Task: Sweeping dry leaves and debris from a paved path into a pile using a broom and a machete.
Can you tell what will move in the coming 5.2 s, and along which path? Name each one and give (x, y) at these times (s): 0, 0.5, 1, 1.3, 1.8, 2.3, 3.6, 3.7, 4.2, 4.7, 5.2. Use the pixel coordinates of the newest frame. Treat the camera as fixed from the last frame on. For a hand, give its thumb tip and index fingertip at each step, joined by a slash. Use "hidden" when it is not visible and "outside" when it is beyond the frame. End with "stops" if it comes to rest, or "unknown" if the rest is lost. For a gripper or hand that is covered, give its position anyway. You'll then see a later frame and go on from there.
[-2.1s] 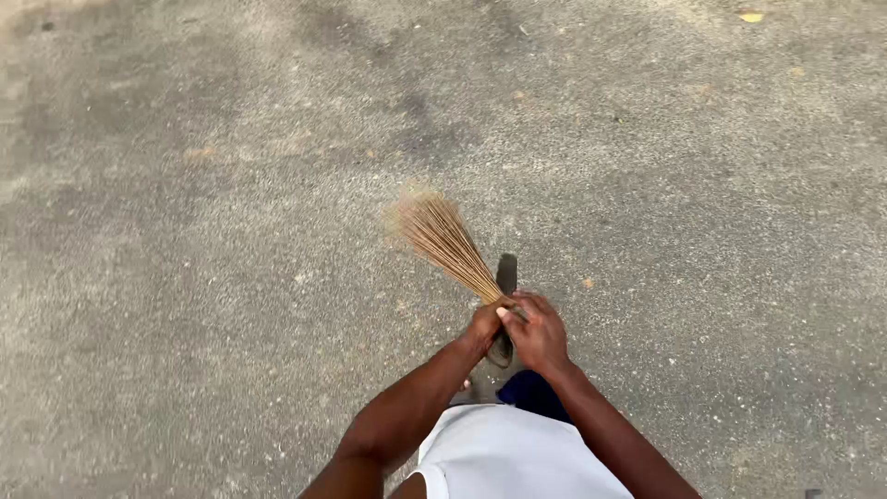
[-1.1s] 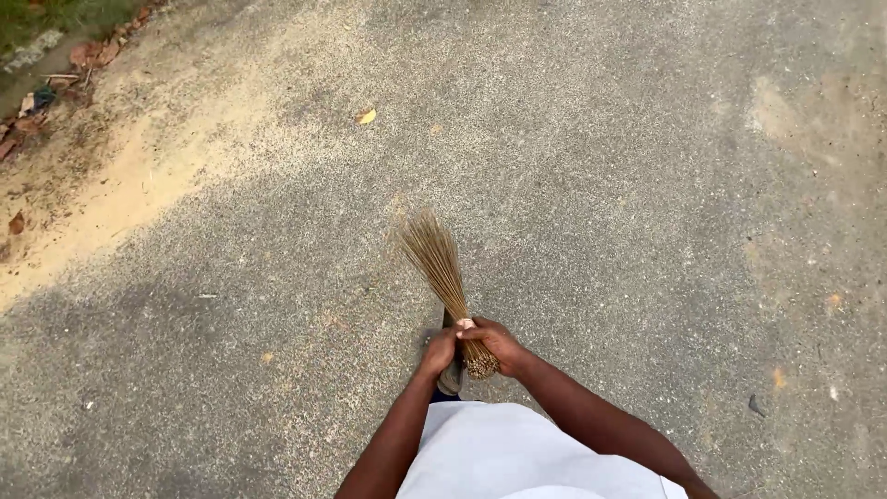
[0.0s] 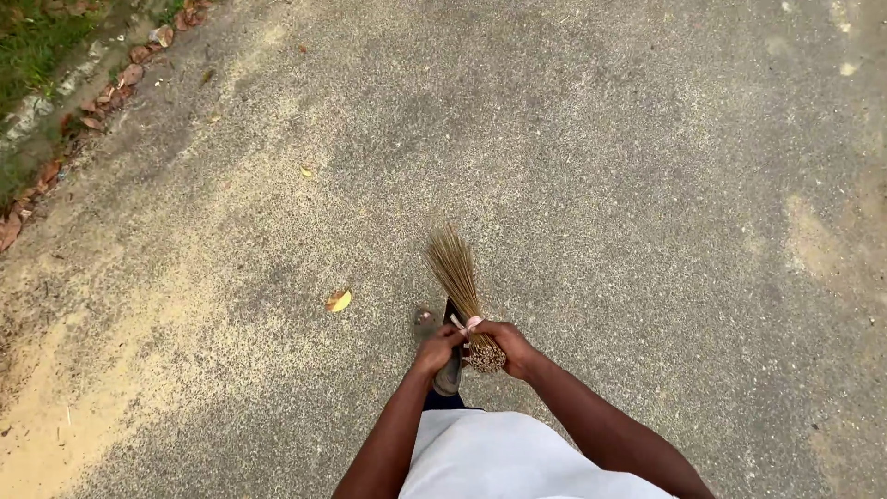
straw hand broom: (463, 291) (454, 120) (469, 3) outside outside outside outside outside outside outside outside
machete: (453, 319) (435, 134) (457, 23) outside outside outside outside outside outside outside outside
left hand: (476, 334)/(470, 335) (450, 153)/(450, 161) (470, 25)/(467, 42) outside outside outside outside outside outside outside outside
right hand: (473, 328)/(469, 331) (451, 135)/(449, 149) (472, 0)/(470, 19) outside outside outside outside outside outside outside outside

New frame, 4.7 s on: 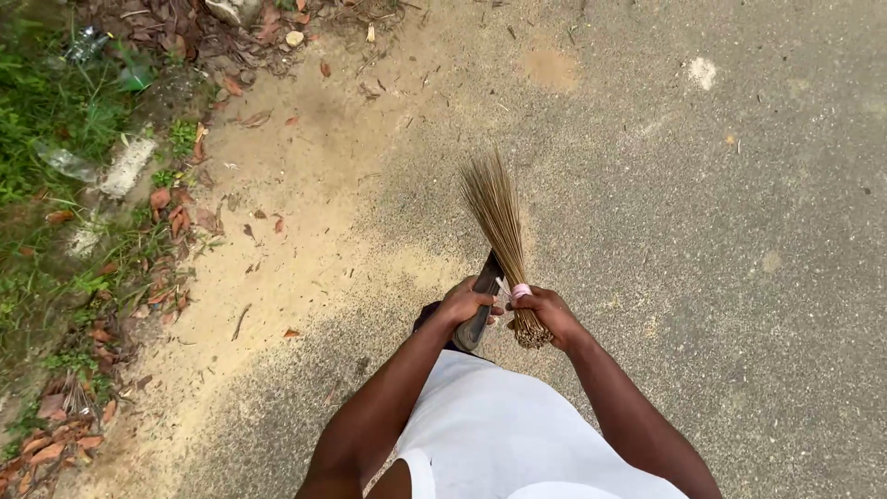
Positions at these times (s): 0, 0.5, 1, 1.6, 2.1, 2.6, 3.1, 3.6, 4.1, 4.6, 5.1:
straw hand broom: (507, 249) (542, 83) outside outside outside outside outside outside outside outside outside
machete: (486, 283) (517, 122) outside outside outside outside outside outside outside outside outside
left hand: (496, 299)/(491, 286) (518, 134)/(515, 131) (563, 3)/(557, 7) outside outside outside outside outside outside outside outside
right hand: (517, 305)/(515, 293) (547, 118)/(544, 124) outside outside outside outside outside outside outside outside outside

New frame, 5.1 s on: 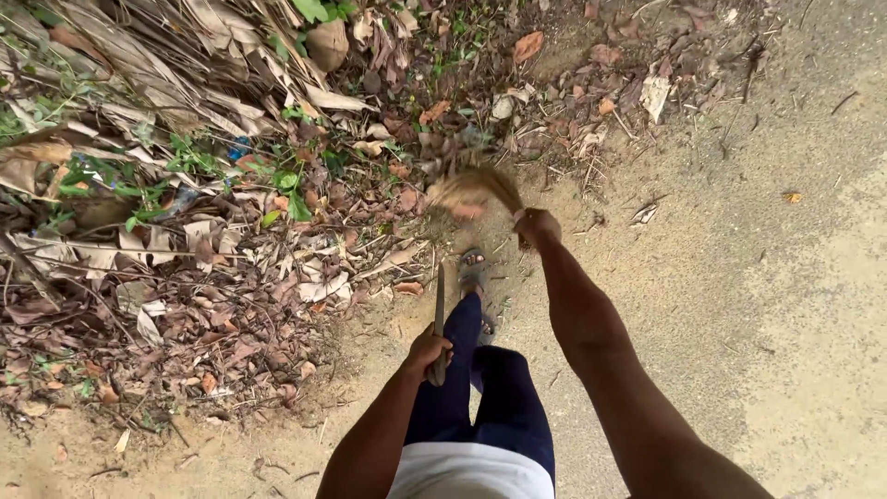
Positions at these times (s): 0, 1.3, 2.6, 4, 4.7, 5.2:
straw hand broom: (489, 187) (634, 145) (723, 132) (782, 52) outside outside
machete: (439, 308) (545, 242) (601, 149) (709, 68) (763, 41) outside
left hand: (450, 345)/(436, 325) (555, 276)/(536, 260) (609, 178)/(582, 174) (712, 95)/(693, 103) (767, 77)/(751, 83) (842, 8)/(794, 23)
right hand: (514, 221)/(514, 227) (666, 194)/(662, 191) (698, 176)/(688, 178) (773, 102)/(755, 110) (819, 45)/(805, 48) outside

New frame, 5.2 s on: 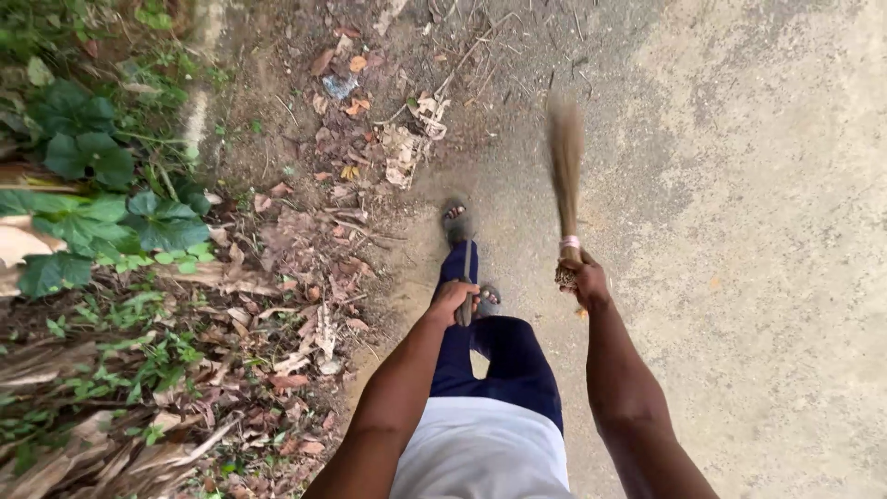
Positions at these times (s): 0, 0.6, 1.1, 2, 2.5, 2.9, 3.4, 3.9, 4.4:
straw hand broom: (565, 187) (495, 152) (467, 109) outside outside outside outside outside outside
machete: (467, 266) (445, 239) (466, 181) (510, 74) (513, 49) (483, 46) (510, 1) (439, 5) outside
left hand: (477, 289)/(463, 284) (453, 260)/(448, 261) (472, 208)/(462, 209) (524, 109)/(517, 117) (525, 82)/(509, 94) (492, 61)/(473, 77) (514, 20)/(507, 36) (496, 35)/(475, 40) (501, 20)/(484, 28)
right hand: (562, 259)/(573, 246) (552, 215)/(551, 202) (522, 160)/(521, 145) (642, 37)/(651, 28) outside outside/(533, 14) outside outside outside

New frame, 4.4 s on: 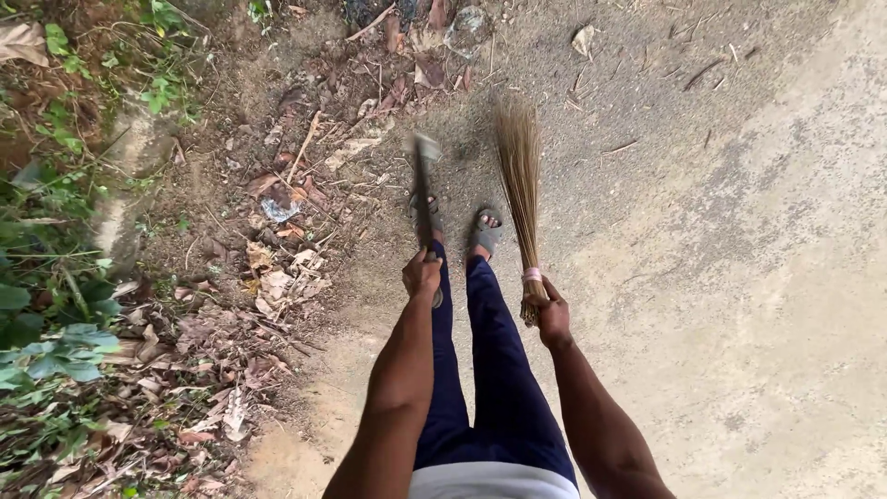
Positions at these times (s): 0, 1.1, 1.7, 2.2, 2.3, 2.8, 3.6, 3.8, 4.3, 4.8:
straw hand broom: (524, 208) (430, 166) (450, 112) (427, 41) (434, 30) outside outside outside outside outside
machete: (423, 208) (394, 240) (419, 173) (453, 109) (451, 99) (424, 62) (361, 34) (351, 33) (368, 31) outside
pale blue plastic sachet: (428, 147) (212, 114) stops
left hand: (439, 253)/(425, 244) (411, 262)/(408, 262) (428, 219)/(424, 216) (464, 138)/(465, 140) (464, 127)/(464, 132) (460, 96)/(451, 105) (396, 74)/(393, 80) (387, 74)/(384, 81) (392, 67)/(390, 72) (436, 29)/(429, 36)
right hand: (521, 294)/(535, 275) (500, 255)/(500, 223) (513, 201)/(517, 172) (514, 130)/(509, 98) (549, 101)/(540, 69) (515, 53)/(508, 25) outside outside outside outside

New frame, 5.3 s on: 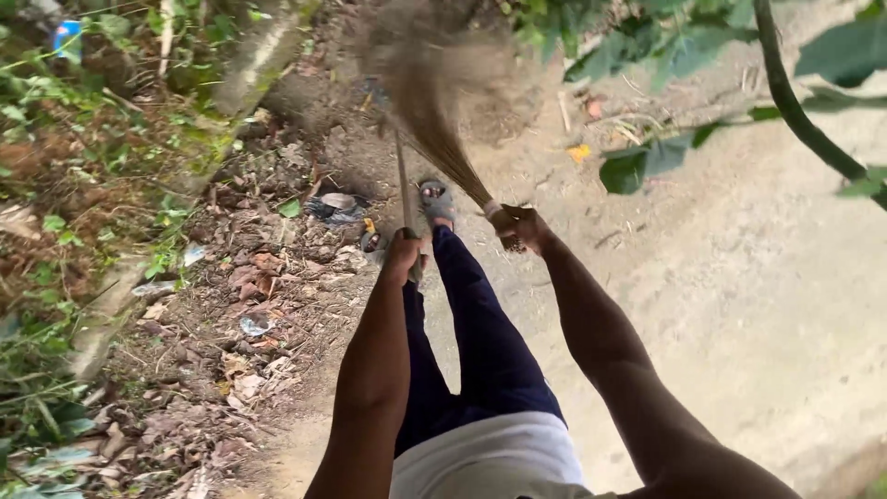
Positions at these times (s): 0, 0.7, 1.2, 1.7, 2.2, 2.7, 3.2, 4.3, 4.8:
straw hand broom: (446, 152) (532, 218) (600, 184) (614, 181) (622, 175) (629, 198) (598, 206) (396, 188) (327, 154)
machete: (405, 191) (454, 218) (486, 205) (506, 194) (513, 188) (557, 173) (505, 135) (365, 232) (314, 292)
yellow leaf: (579, 152) (477, 128) (380, 133) stops
left hand: (421, 238)/(410, 236) (449, 265)/(435, 251) (483, 259)/(472, 252) (504, 256)/(498, 247) (515, 236)/(506, 228) (539, 219)/(533, 202) (530, 185)/(514, 180) (381, 241)/(372, 238) (344, 308)/(338, 305)
right hand: (494, 240)/(498, 210) (554, 298)/(552, 291) (590, 237)/(587, 228) (595, 240)/(603, 231) (580, 240)/(590, 234) (576, 265)/(592, 258) (561, 284)/(577, 276) (481, 243)/(467, 213) (400, 219)/(396, 214)

